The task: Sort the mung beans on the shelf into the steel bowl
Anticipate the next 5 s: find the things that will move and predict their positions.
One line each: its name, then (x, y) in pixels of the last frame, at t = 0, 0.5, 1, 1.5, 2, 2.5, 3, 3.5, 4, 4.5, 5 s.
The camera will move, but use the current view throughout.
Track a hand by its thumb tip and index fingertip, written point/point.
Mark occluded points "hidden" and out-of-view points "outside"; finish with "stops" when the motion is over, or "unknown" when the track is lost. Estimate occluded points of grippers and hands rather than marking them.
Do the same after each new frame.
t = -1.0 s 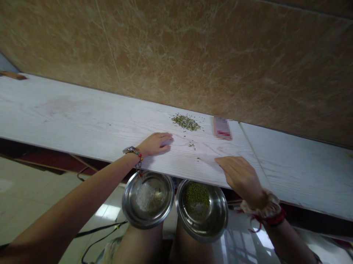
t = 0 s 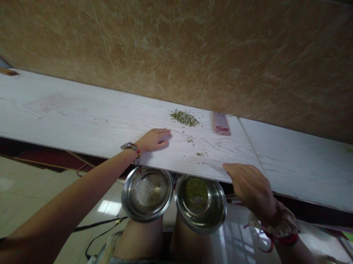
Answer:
thin white scraper blade: (215, 165) (218, 164) (217, 171) (216, 172) (214, 170) (216, 167) (214, 167) (214, 168) (215, 165) (207, 166) (203, 181)
right hand: (235, 174)/(219, 167) (238, 173)/(223, 165) (241, 183)/(222, 172) (234, 184)/(221, 176) (234, 180)/(220, 174) (236, 177)/(221, 169) (233, 178)/(219, 170) (234, 180)/(220, 173) (235, 175)/(219, 167) (227, 176)/(212, 169) (226, 192)/(205, 184)

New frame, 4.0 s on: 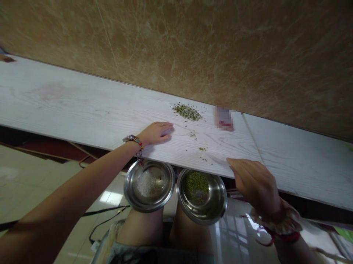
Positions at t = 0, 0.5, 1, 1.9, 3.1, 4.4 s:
thin white scraper blade: (218, 159) (211, 160) (207, 174) (194, 164) (210, 152) (217, 165)
left hand: (169, 136)/(172, 130) (170, 136)/(173, 130) (170, 136)/(173, 130) (170, 137)/(173, 132) (171, 148)/(178, 139) (172, 147)/(178, 139)
right hand: (239, 169)/(223, 160) (231, 169)/(216, 163) (230, 185)/(209, 177) (213, 171)/(200, 168) (229, 159)/(216, 153) (238, 177)/(222, 167)

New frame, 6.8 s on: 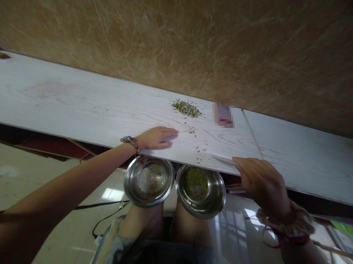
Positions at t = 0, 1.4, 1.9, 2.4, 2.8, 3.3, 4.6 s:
thin white scraper blade: (223, 158) (218, 162) (217, 158) (212, 163) (210, 166) (211, 157) (215, 154)
right hand: (244, 167)/(231, 163) (239, 173)/(225, 167) (239, 168)/(224, 162) (231, 172)/(218, 166) (227, 175)/(216, 172) (232, 165)/(218, 159) (237, 162)/(221, 157)

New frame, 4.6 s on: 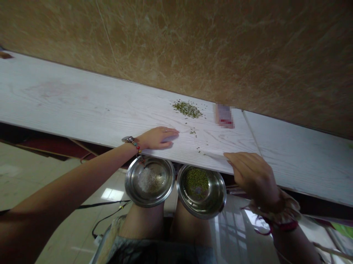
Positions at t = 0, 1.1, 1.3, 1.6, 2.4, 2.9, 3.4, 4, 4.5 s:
thin white scraper blade: (216, 154) (220, 160) (220, 162) (219, 158) (216, 159) (215, 162) (218, 167) (217, 159) (220, 142)
right hand: (237, 162)/(221, 157) (243, 170)/(229, 166) (241, 172)/(226, 167) (243, 168)/(225, 162) (237, 169)/(222, 164) (235, 170)/(222, 166) (238, 179)/(227, 176) (238, 167)/(223, 163) (234, 147)/(226, 143)

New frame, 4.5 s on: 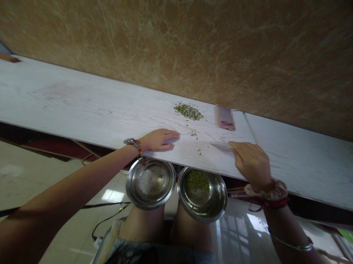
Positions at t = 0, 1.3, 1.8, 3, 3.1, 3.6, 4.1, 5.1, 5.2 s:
thin white scraper blade: (221, 144) (223, 152) (229, 158) (213, 152) (216, 153) (224, 155) (219, 153) (224, 159) (224, 162)
right hand: (235, 149)/(227, 145) (242, 156)/(230, 154) (249, 163)/(236, 159) (230, 158)/(220, 153) (234, 160)/(223, 154) (243, 163)/(230, 156) (238, 158)/(225, 154) (247, 170)/(230, 162) (248, 172)/(232, 165)

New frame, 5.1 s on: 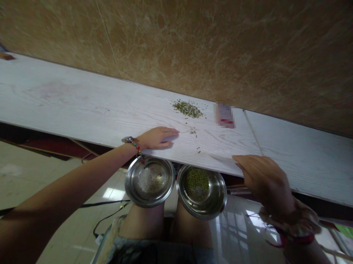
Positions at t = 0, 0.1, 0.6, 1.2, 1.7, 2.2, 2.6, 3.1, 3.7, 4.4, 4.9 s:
thin white scraper blade: (223, 157) (223, 159) (222, 157) (219, 158) (220, 166) (218, 169) (214, 161) (211, 157) (213, 153) (209, 152) (209, 153)
right hand: (246, 168)/(229, 160) (247, 169)/(231, 163) (245, 167)/(232, 161) (241, 167)/(228, 161) (238, 177)/(231, 173) (239, 178)/(229, 180) (232, 169)/(222, 163) (232, 166)/(218, 161) (230, 161)/(218, 155) stops

